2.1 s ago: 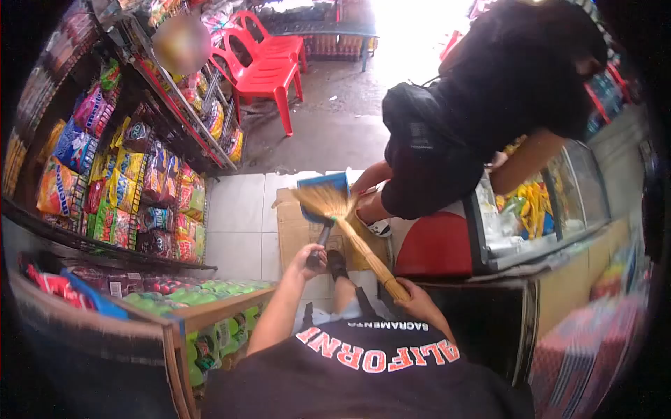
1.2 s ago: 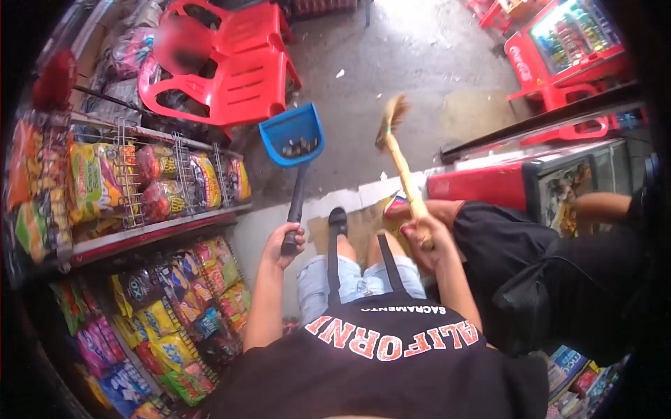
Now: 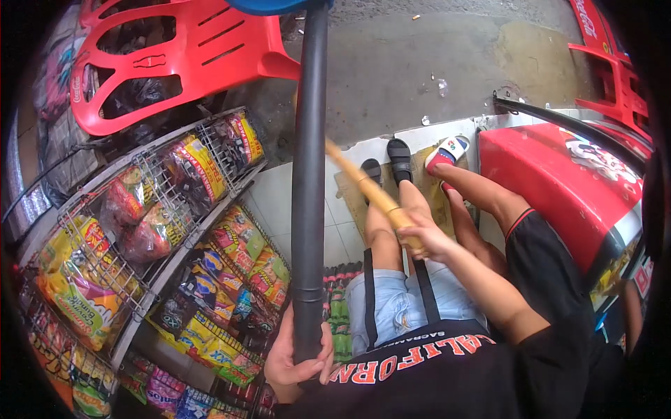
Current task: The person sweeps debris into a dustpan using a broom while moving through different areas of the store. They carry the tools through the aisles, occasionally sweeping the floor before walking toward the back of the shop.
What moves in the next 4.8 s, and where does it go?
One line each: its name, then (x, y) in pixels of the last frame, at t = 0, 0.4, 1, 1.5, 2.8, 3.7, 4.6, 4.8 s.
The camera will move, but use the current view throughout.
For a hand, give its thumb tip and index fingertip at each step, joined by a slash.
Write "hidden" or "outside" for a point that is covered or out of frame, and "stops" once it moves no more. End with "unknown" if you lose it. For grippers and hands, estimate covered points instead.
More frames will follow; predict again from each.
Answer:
straw broom: (359, 178) (395, 119) (320, 170) (429, 86) (566, 36) (586, 87) (605, 84) (596, 55)
blue dustpan with long black handle: (311, 126) (317, 118) (275, 96) outside outside outside outside outside
left hand: (321, 366)/(301, 292) (337, 367)/(314, 285) (332, 369)/(303, 289) (383, 319)/(342, 226) outside unknown
right hand: (404, 234)/(399, 213) (442, 155)/(440, 161) (362, 219)/(362, 204) (465, 128)/(462, 132) (554, 57)/(554, 73) (579, 78)/(577, 78) (603, 78)/(600, 80) (591, 43)/(591, 45)

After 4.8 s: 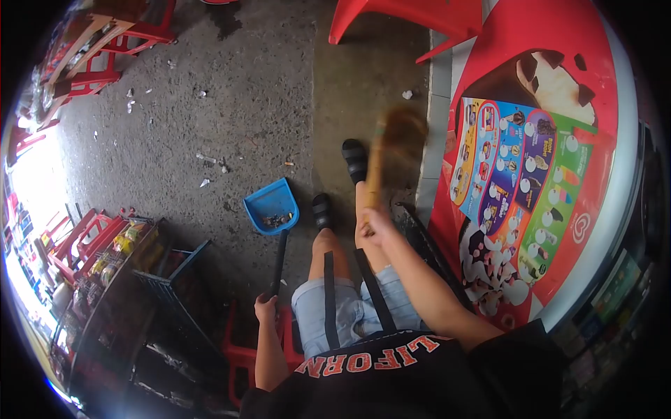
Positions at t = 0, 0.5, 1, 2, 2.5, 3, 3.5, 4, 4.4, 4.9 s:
straw broom: (377, 157) (366, 107) (415, 31) (371, 129) (342, 163) (168, 194) (206, 108) (105, 190) (203, 216) (118, 204)
blue dustpan with long black handle: (276, 220) (284, 193) (280, 158) (259, 224) (248, 232) (231, 243) (234, 235) (242, 247) (283, 257) (289, 255)
left hand: (274, 298)/(263, 293) (273, 279)/(269, 277) (274, 247)/(264, 244) (273, 296)/(269, 296) (271, 297)/(265, 297) (269, 299)/(263, 297) (282, 290)/(281, 294) (299, 279)/(307, 279) (327, 276)/(332, 270) (342, 273)/(344, 263)
right hand: (364, 211)/(367, 212) (445, 245)/(449, 204) (418, 49)/(422, 33) (381, 187)/(385, 181) (403, 262)/(406, 248) (194, 211)/(200, 213) (220, 134)/(226, 129) (126, 191)/(136, 185) (202, 171)/(207, 171) (134, 181)/(129, 174)

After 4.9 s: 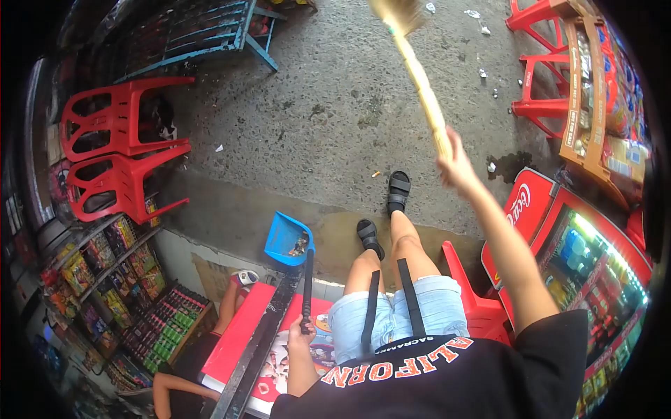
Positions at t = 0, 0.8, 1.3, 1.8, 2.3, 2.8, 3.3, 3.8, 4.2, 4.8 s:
straw broom: (415, 71) (444, 48) (279, 108) (157, 224) (248, 130) (169, 185) (231, 114) (211, 117) outside (121, 145)
blue dustpan with long black handle: (294, 247) (272, 253) (238, 238) (236, 246) (246, 241) (238, 234) (214, 203) (206, 178) (192, 170) (166, 184)
left hand: (299, 314)/(308, 316) (288, 314)/(296, 313) (251, 296)/(257, 298) (252, 301)/(254, 298) (256, 298)/(260, 297) (243, 290)/(245, 290) (224, 266)/(224, 269) (204, 245)/(204, 249) (189, 239)/(189, 241) (168, 230)/(168, 233)
right hand: (439, 161)/(447, 133) (452, 123)/(463, 106) (319, 152)/(314, 163) (174, 235)/(176, 230) (277, 162)/(281, 162) (188, 198)/(194, 194) (229, 168)/(246, 159) (241, 130)/(247, 130) (294, 52)/(316, 44) (129, 156)/(131, 161)

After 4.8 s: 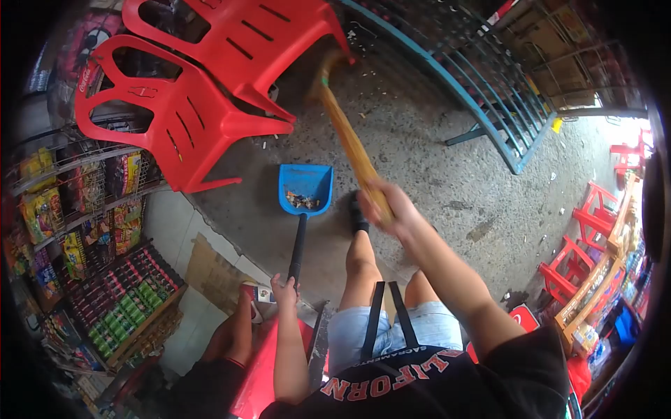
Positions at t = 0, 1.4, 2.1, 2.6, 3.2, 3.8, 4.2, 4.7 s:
straw broom: (344, 131) (380, 86) (389, 103) (387, 100) (376, 164) (435, 256) (435, 248) (502, 270)
blue dustpan with long black handle: (304, 202) (289, 177) (298, 182) (312, 190) (330, 207) (361, 269) (352, 287) (348, 288)
left hand: (292, 278)/(280, 274) (266, 230)/(257, 226) (270, 229)/(262, 226) (278, 236)/(271, 234) (307, 282)/(298, 275) (347, 333)/(341, 332) (338, 344)/(337, 342) (343, 345)/(340, 342)
right hand: (369, 180)/(365, 191) (411, 113)/(402, 116) (423, 142)/(410, 140) (401, 125)/(393, 128) (389, 218)/(386, 205) (456, 329)/(449, 308) (466, 289)/(462, 288) (496, 329)/(500, 312)

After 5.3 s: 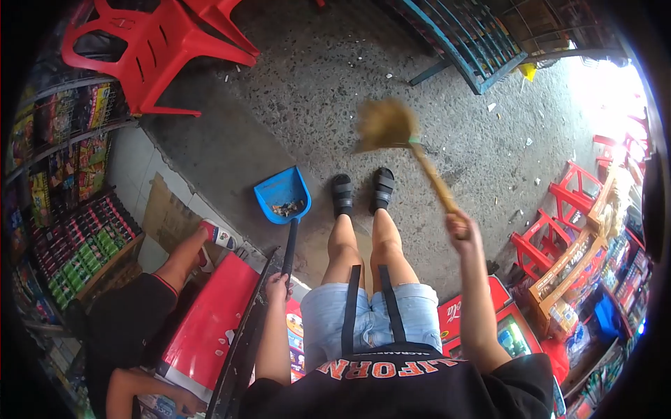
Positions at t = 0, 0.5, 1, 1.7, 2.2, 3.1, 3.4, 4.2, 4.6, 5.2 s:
straw broom: (419, 155) (485, 188) (393, 186) (363, 150) (189, 111) (212, 138) (173, 148) (395, 149) (320, 153) (291, 149)
blue dustpan with long black handle: (285, 207) (282, 212) (263, 237) (206, 165) (192, 169) (184, 160) (199, 154) (231, 168) (235, 170) (242, 170)
left hand: (286, 275)/(281, 273) (292, 274)/(291, 275) (284, 266)/(281, 267) (213, 220)/(208, 218) (176, 221)/(172, 222) (169, 203)/(168, 206) (173, 208)/(174, 212) (205, 231)/(205, 233) (215, 236)/(215, 239) (215, 230)/(213, 231)
right hand: (459, 208)/(453, 213) (466, 219)/(459, 218) (423, 199)/(418, 201) (419, 219)/(425, 198) (211, 129)/(217, 127) (213, 189)/(231, 172) (206, 185)/(210, 162) (406, 249)/(424, 228) (333, 224)/(344, 214) (318, 219)/(327, 202)

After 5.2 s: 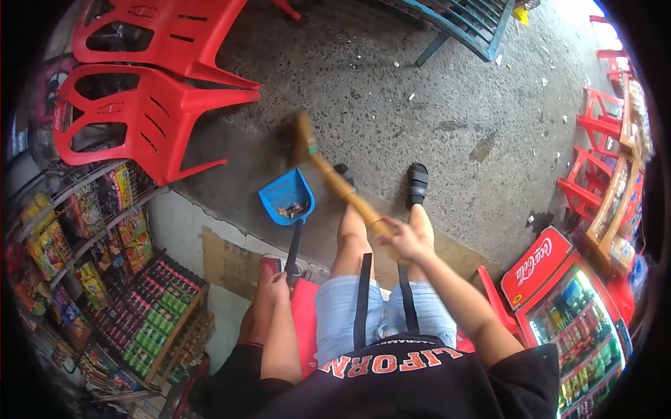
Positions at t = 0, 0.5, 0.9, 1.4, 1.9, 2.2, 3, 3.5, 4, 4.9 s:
straw broom: (333, 178) (534, 132) (447, 131) (356, 53) (326, 70) (345, 72) (447, 116) (512, 172) (506, 262) (538, 255)
blue dustpan with long black handle: (290, 208) (326, 196) (305, 135) (295, 116) (289, 107) (291, 109) (309, 118) (326, 122) (457, 123) (562, 115)
left hand: (283, 273)/(281, 273) (289, 256)/(287, 253) (290, 230)/(279, 225) (262, 178)/(250, 170) (242, 152)/(240, 158) (235, 153)/(233, 158) (248, 164)/(247, 169) (286, 187)/(278, 179) (378, 175)/(374, 150) (550, 121)/(545, 111)
right hand: (381, 237)/(384, 218) (522, 214)/(535, 203) (497, 239)/(488, 216) (382, 95)/(383, 99) (357, 154)/(361, 134) (382, 122)/(379, 121) (479, 187)/(475, 176) (482, 262)/(500, 249) (500, 241)/(501, 250) (535, 250)/(531, 250)

